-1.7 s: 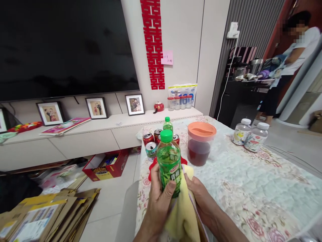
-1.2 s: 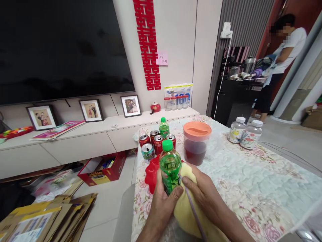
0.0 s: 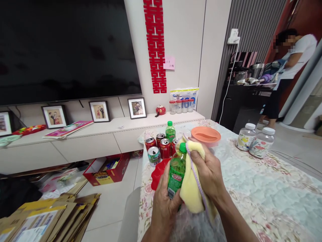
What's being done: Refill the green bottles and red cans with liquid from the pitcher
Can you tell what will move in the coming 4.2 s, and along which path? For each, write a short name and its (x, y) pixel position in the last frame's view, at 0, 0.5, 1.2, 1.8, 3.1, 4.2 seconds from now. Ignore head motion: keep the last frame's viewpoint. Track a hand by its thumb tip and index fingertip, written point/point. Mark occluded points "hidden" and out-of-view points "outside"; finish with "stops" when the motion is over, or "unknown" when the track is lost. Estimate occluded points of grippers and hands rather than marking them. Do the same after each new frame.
green tea bottle: (178, 173) (175, 178) (162, 141) (169, 148) (176, 140) (162, 139)
yellow cloth: (194, 180) (192, 166) (174, 169) (178, 164) (181, 160) (165, 179)
left hand: (182, 185)/(171, 163) (170, 173)/(175, 160) (160, 145)/(157, 137) (168, 155)/(162, 143) (173, 148)/(169, 134) (161, 149)/(159, 139)
right hand: (190, 149)/(186, 141) (181, 135)/(175, 137) (173, 136)/(169, 149) (175, 139)/(175, 129) (185, 131)/(180, 133) (171, 149)/(165, 152)

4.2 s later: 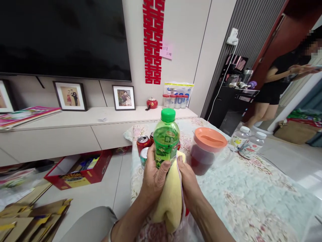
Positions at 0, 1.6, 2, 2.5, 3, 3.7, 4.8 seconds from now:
green tea bottle: (166, 143) (180, 152) (180, 154) (182, 157) (184, 153) (189, 158) (181, 147)
yellow cloth: (171, 195) (184, 184) (178, 200) (189, 191) (187, 185) (190, 194) (181, 183)
left hand: (168, 157)/(161, 141) (179, 171)/(177, 150) (176, 168)/(175, 149) (186, 177)/(179, 150) (180, 173)/(179, 151) (184, 177)/(180, 152) (176, 168)/(176, 150)
right hand: (178, 156)/(168, 158) (189, 151)/(187, 149) (183, 172)/(180, 165) (196, 153)/(196, 140) (189, 154)/(191, 147) (198, 164)/(203, 147) (185, 190)/(172, 175)

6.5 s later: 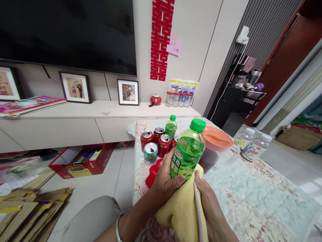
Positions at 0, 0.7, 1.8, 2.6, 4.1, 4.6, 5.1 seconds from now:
green tea bottle: hidden (177, 147) (231, 178) (247, 144) (240, 138) stops
green tea bottle: (171, 128) (171, 128) (171, 128) (171, 128) (170, 130) (170, 103) (187, 174)
yellow cloth: (185, 208) (213, 213) (244, 209) stops
green bottle cap: (173, 118) (173, 118) (173, 118) (173, 118) hidden hidden (196, 150)
right hand: (191, 171)/(181, 172) (213, 190)/(209, 177) (247, 161)/(247, 152) (252, 132)/(253, 131) (168, 123)/(169, 119) (175, 101)/(170, 99) (191, 153)/(193, 155)

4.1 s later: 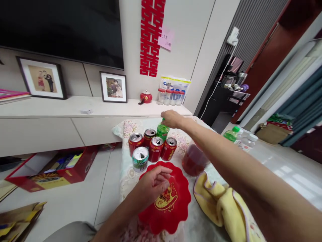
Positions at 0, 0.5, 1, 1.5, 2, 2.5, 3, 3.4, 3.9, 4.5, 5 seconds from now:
green tea bottle: (163, 131) (166, 102) (188, 194) (166, 179) (164, 176) (165, 177) (165, 177) (164, 177) (167, 178) stops
green bottle cap: hidden hidden (214, 166) (180, 160) (180, 156) (184, 156) (187, 158) (186, 158) (233, 158) (193, 183) (196, 186)
left hand: (171, 184)/(171, 174) (173, 179)/(169, 170) (162, 164)/(163, 162) (177, 184)/(165, 166) (174, 180)/(165, 161) (177, 179)/(166, 160) (176, 181)/(167, 162) (175, 182)/(167, 164) (177, 183)/(168, 164) stops
right hand: (160, 124)/(161, 119) (169, 100)/(162, 98) (189, 164)/(192, 166) (164, 163)/(167, 159) (162, 156)/(169, 151) (165, 157)/(166, 146) (175, 159)/(166, 142) (168, 158)/(168, 142) (214, 152)/(211, 139) (192, 184)/(186, 172) (200, 190)/(196, 181)

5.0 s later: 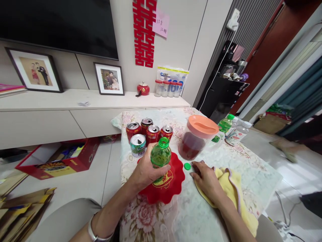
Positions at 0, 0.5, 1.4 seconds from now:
right hand: (193, 172)/(190, 165) (219, 178)/(219, 167) (220, 143)/(217, 141)

